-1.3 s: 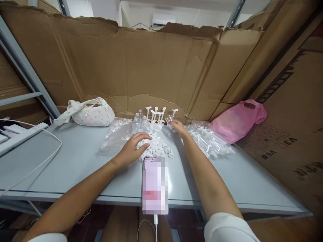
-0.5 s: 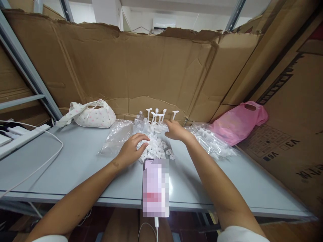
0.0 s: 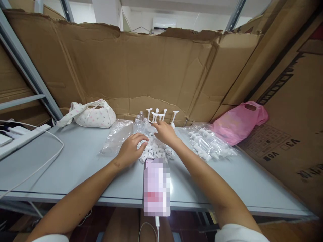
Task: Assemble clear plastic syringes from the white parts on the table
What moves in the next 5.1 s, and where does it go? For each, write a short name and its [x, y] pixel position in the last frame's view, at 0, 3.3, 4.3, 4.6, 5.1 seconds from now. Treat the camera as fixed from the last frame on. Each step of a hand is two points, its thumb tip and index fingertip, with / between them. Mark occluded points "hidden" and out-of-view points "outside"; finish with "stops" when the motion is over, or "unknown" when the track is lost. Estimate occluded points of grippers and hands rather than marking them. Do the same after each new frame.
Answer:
clear plastic bag: [210, 141] hidden [179, 149] [165, 143] [165, 138]
left hand: [147, 142]/[150, 142] [148, 145]/[150, 145] [148, 141]/[154, 135] [145, 135]/[154, 135] [138, 130]/[148, 128]

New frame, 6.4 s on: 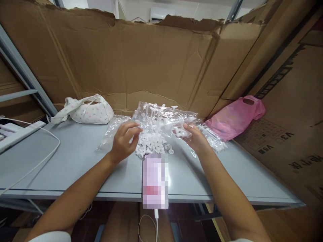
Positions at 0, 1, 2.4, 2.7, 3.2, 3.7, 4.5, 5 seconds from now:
clear plastic bag: [165, 121] [169, 129] [195, 99] [186, 105] [179, 115] [176, 125] [174, 115] [177, 122]
left hand: [137, 133]/[140, 128] [147, 141]/[150, 135] [139, 137]/[135, 142] [140, 139]/[136, 142] [140, 135]/[139, 133] [142, 130]/[140, 125] [138, 129]/[137, 132] [147, 135]/[152, 129]
right hand: [182, 125]/[183, 123] [182, 130]/[180, 124] [215, 115]/[214, 112] [205, 117]/[204, 112] [194, 121]/[193, 114] [185, 129]/[182, 120] [177, 141]/[165, 122] [171, 126]/[166, 124]

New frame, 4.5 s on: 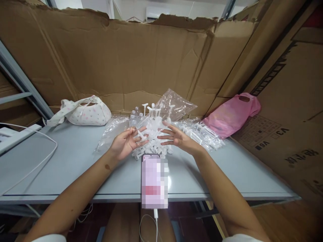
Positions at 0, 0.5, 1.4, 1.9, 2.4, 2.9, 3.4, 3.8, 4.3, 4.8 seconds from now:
clear plastic bag: [171, 114] [174, 121] [192, 112] [192, 112] [192, 112] [193, 112] [192, 112] [188, 110] [157, 169] [155, 175]
left hand: [136, 130]/[135, 133] [144, 136]/[149, 130] [154, 147]/[158, 137] [155, 152]/[158, 145] [151, 166]/[151, 163] [149, 149]/[149, 151] [144, 144]/[145, 145] [142, 134]/[143, 133] [138, 127]/[137, 131] [141, 132]/[141, 135]
right hand: [174, 140]/[163, 122] [169, 126]/[163, 124] [184, 119]/[181, 116] [183, 120]/[179, 116] [182, 120]/[179, 116] [183, 120]/[179, 116] [182, 120]/[179, 117] [182, 122]/[177, 118] [165, 157]/[157, 159] [165, 132]/[166, 136]

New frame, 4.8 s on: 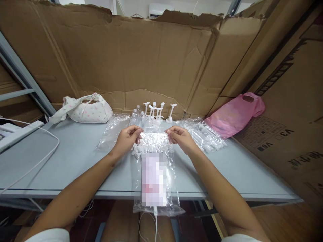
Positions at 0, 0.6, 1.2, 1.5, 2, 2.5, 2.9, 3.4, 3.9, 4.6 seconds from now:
clear plastic bag: [155, 173] [165, 185] [163, 183] [160, 192] [156, 193] [166, 184] [162, 163] [154, 160] [155, 150] [165, 116]
left hand: [142, 130]/[143, 133] [146, 137]/[145, 138] [144, 135]/[144, 136] [150, 142]/[150, 144] [151, 145]/[149, 149] [145, 137]/[142, 141] [134, 126]/[132, 131] [143, 131]/[141, 137] [145, 133]/[144, 134] [147, 136]/[145, 137]
right hand: [166, 131]/[167, 134] [162, 135]/[163, 137] [163, 133]/[162, 135] [156, 140]/[156, 142] [153, 144]/[154, 146] [164, 135]/[164, 136] [175, 127]/[175, 129] [173, 126]/[170, 126] [171, 128]/[171, 131] [172, 127]/[169, 131]

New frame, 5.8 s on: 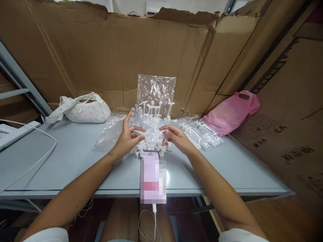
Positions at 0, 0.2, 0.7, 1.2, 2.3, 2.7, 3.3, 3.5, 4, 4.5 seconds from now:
clear plastic bag: [154, 109] [155, 110] [157, 105] [155, 108] [146, 109] [106, 98] [112, 131] [112, 132] [112, 128] [112, 128]
left hand: [145, 136]/[131, 113] [145, 137]/[131, 113] [143, 134]/[132, 114] [144, 134]/[135, 115] [133, 125]/[127, 115] [96, 112]/[88, 103] [103, 131]/[103, 125] [106, 132]/[104, 127] [135, 140]/[135, 140] [133, 138]/[134, 139]
right hand: [165, 130]/[160, 131] [162, 132]/[159, 130] [158, 135]/[160, 131] [155, 140]/[157, 131] [156, 139]/[153, 135] [163, 133]/[158, 131] [162, 132]/[159, 132] [162, 133]/[158, 132] [160, 137]/[157, 135] [162, 137]/[157, 137]

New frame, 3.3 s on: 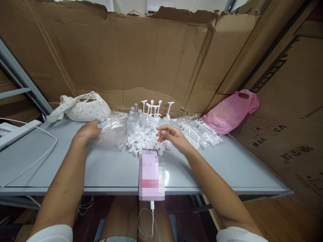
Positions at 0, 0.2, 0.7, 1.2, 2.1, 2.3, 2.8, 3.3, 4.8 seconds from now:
white syringe plunger: hidden hidden hidden hidden [142, 130] [142, 130] [144, 127] [150, 128] [180, 121]
clear syringe barrel with white collar: hidden hidden hidden hidden hidden hidden [156, 138] [161, 134] [163, 131]
left hand: [103, 130]/[103, 124] [106, 131]/[104, 125] [134, 139]/[135, 138] [132, 136]/[133, 137] [137, 132]/[138, 132] [137, 131]/[137, 131] [135, 130]/[134, 129] [139, 132]/[138, 131] [144, 140]/[142, 142]
right hand: [161, 131]/[158, 130] [161, 131]/[157, 131] [159, 135]/[156, 134] [161, 136]/[156, 135] [158, 137]/[154, 133] [154, 145]/[154, 135] [155, 144]/[157, 145] [160, 132]/[164, 131] [177, 121]/[174, 120]

